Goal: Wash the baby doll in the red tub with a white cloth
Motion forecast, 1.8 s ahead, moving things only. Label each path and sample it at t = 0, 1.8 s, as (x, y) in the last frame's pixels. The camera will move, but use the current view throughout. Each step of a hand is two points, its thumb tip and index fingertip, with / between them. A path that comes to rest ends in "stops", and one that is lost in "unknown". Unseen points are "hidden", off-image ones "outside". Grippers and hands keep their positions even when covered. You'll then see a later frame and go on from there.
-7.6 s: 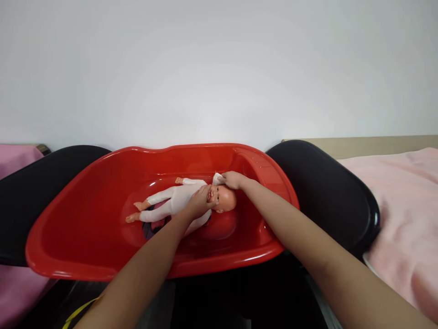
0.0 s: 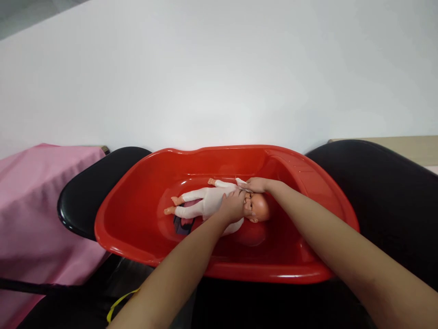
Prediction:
white cloth: (242, 185) (271, 195)
right hand: (236, 183)/(245, 197) (258, 195)/(262, 197)

